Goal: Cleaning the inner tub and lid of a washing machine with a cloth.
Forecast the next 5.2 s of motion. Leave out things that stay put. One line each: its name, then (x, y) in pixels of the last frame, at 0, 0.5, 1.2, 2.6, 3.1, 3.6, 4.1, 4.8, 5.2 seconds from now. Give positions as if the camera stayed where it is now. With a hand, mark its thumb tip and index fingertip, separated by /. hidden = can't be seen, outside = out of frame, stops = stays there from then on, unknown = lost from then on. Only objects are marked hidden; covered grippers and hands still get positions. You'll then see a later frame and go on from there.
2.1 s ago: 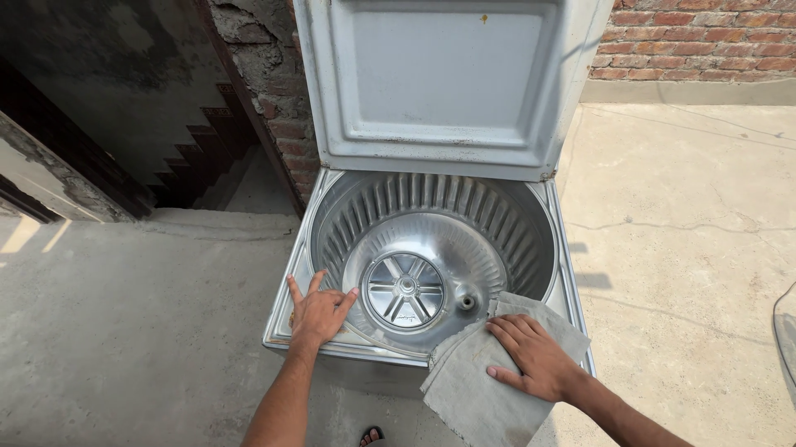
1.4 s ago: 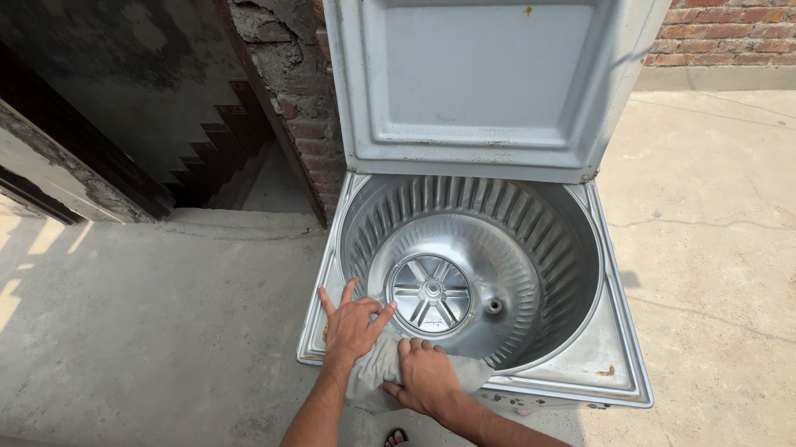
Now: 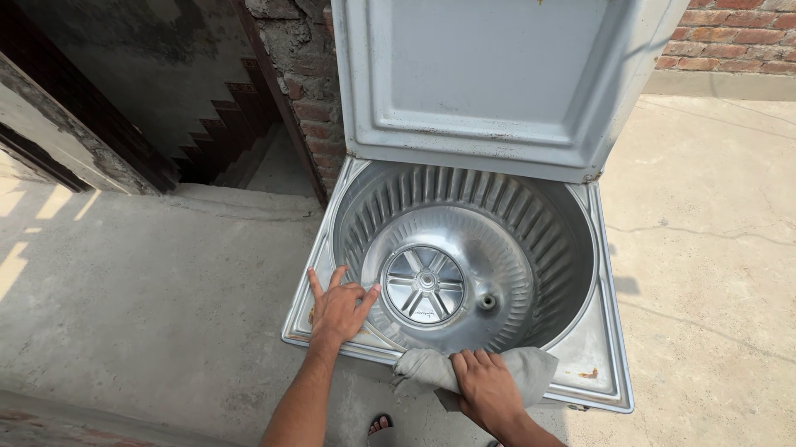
grey cloth: (475, 375) (382, 352) (552, 392) (373, 325) (392, 349) (476, 379) (569, 392) (556, 381) (544, 358)
left hand: (378, 287)/(365, 306) (376, 283)/(375, 296) (380, 315)/(367, 316) (310, 272)/(342, 268) (386, 308)/(381, 308) (482, 351)/(456, 371) (564, 335)/(556, 325) (568, 322)/(543, 349) (597, 346)/(564, 306)
right hand: (445, 394)/(457, 362) (350, 364)/(374, 325) (561, 426)/(524, 351) (331, 352)/(350, 289) (368, 372)/(369, 336) (455, 400)/(453, 389) (562, 429)/(535, 351) (534, 397)/(539, 347) (551, 338)/(577, 306)

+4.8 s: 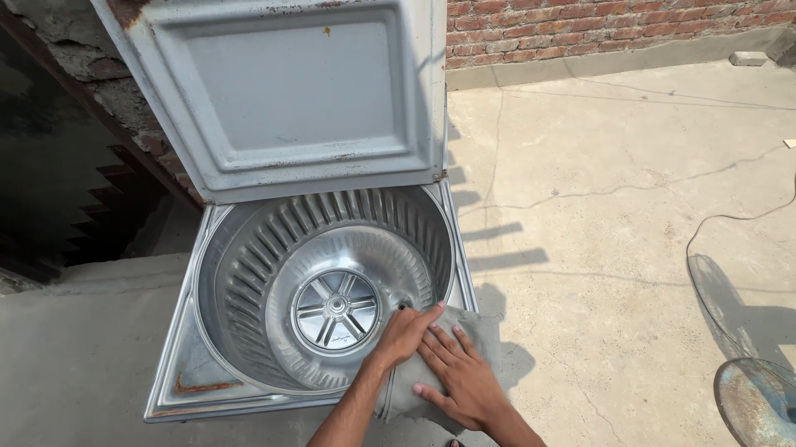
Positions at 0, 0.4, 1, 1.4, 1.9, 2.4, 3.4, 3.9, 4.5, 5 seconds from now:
grey cloth: (438, 366) (428, 348) (418, 347) (446, 310) (442, 293) (439, 303) (438, 279) (437, 211) (425, 186) (431, 197)
left hand: (439, 308)/(431, 339) (461, 324)/(439, 293) (469, 333)/(443, 298) (435, 288)/(426, 273) (444, 287)/(435, 280) (449, 291)/(433, 283) (452, 255)/(436, 265) (454, 228)/(444, 232) (426, 185)/(419, 194) (437, 198)/(429, 205)
right hand: (413, 389)/(419, 339) (435, 327)/(449, 290) (450, 332)/(464, 343) (445, 290)/(463, 274) (450, 290)/(468, 282) (451, 296)/(471, 287) (421, 286)/(457, 273) (418, 208)/(431, 211) (421, 209)/(441, 177) (430, 218)/(443, 187)

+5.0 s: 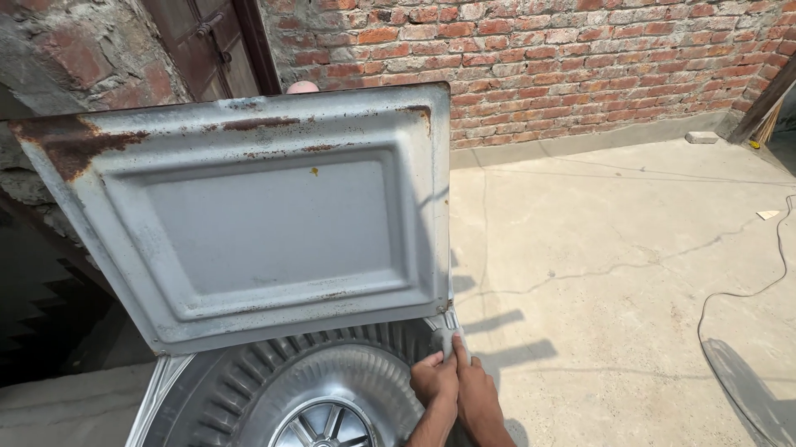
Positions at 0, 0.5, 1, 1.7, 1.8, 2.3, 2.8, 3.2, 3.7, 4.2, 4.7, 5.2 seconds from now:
grey cloth: (446, 345) (431, 323) (448, 418) outside outside (449, 361) (445, 329) (446, 341) (467, 412) outside outside outside
left hand: (455, 350)/(444, 353) (440, 320)/(422, 327) (460, 387)/(448, 382) outside outside (466, 359)/(455, 363) (462, 338)/(454, 348) (468, 355)/(453, 357) (489, 428)/(473, 421) outside outside outside/(464, 435)
right hand: (449, 376)/(460, 332) (439, 339)/(447, 305) (449, 413)/(455, 367) outside outside/(502, 436) (444, 383)/(461, 392) (444, 357)/(459, 368) (461, 373)/(473, 380) outside outside outside outside

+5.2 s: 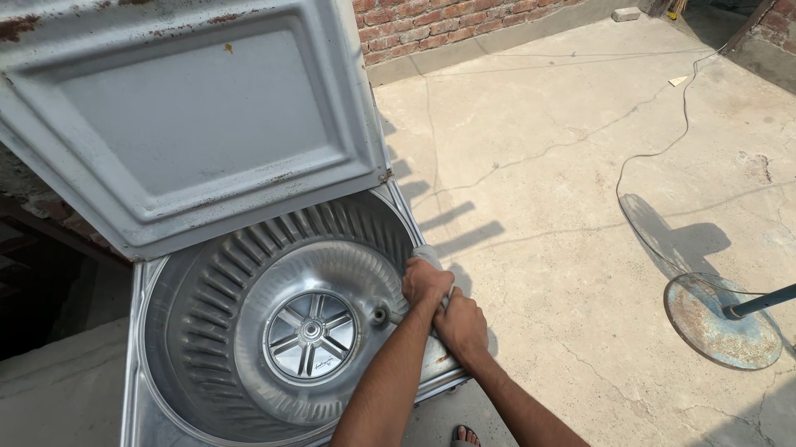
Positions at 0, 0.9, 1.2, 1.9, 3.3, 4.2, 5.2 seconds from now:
grey cloth: (429, 283) (422, 372) (379, 394) (430, 358) (378, 394) (340, 418) (341, 412)
left hand: (446, 279)/(416, 269) (410, 339)/(398, 360) (368, 379)/(373, 378) (416, 355)/(390, 354) (383, 422)/(355, 400) (215, 426)/(209, 399) (278, 421)/(275, 405)
right hand: (434, 303)/(453, 301) (356, 391)/(410, 344) (310, 429)/(340, 387) (422, 419)/(420, 338) (395, 428)/(390, 379) (373, 426)/(327, 413) (331, 440)/(317, 405)

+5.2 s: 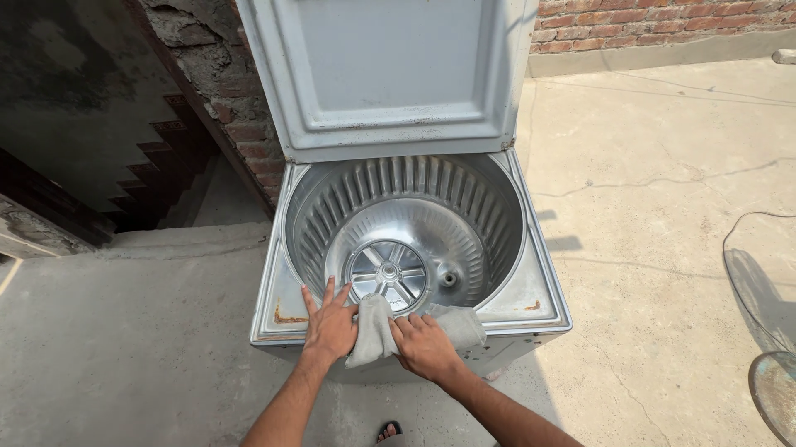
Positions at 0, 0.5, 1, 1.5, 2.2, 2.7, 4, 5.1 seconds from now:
grey cloth: (410, 330) (553, 315) (504, 324) (552, 321) (520, 326) (534, 313) (510, 277) (515, 281)
left hand: (361, 317)/(358, 307) (465, 312)/(442, 340) (452, 305)/(446, 313) (455, 312)/(449, 318) (474, 276)/(481, 308) (480, 263)/(484, 275) (492, 289)/(477, 268) (538, 259)/(506, 240)
right hand: (397, 349)/(393, 318) (546, 344)/(534, 314) (483, 356)/(484, 320) (555, 356)/(541, 323) (513, 354)/(513, 319) (560, 297)/(550, 311) (509, 274)/(557, 256) (515, 271)/(537, 279)

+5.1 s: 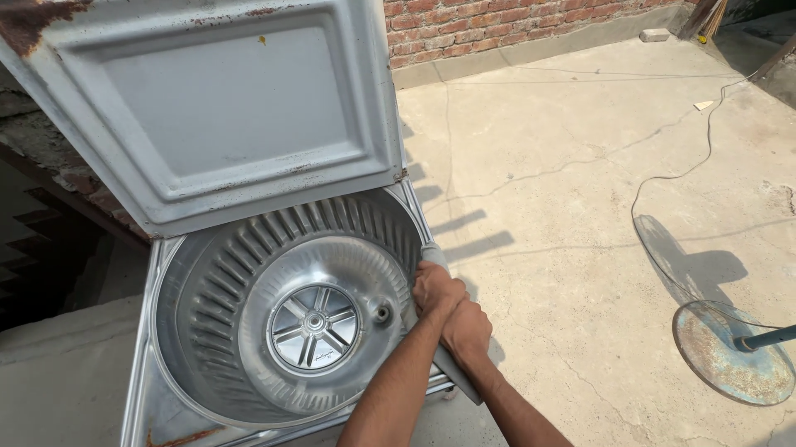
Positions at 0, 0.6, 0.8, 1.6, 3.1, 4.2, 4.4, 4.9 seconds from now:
grey cloth: (438, 317) (412, 248) (405, 234) (413, 226) (449, 356) (446, 368) (438, 364) (440, 373)
left hand: (458, 287)/(424, 272) (425, 219)/(404, 213) (419, 208)/(396, 203) (435, 232)/(405, 219) (424, 371)/(401, 327) (420, 360)/(401, 320) (413, 362)/(409, 340) (405, 382)/(392, 363)
right hand: (434, 308)/(460, 309) (406, 230)/(421, 235) (404, 216)/(417, 223) (409, 253)/(432, 252) (444, 401)/(443, 347) (449, 366)/(451, 347) (428, 369)/(431, 347) (417, 413)/(415, 366)

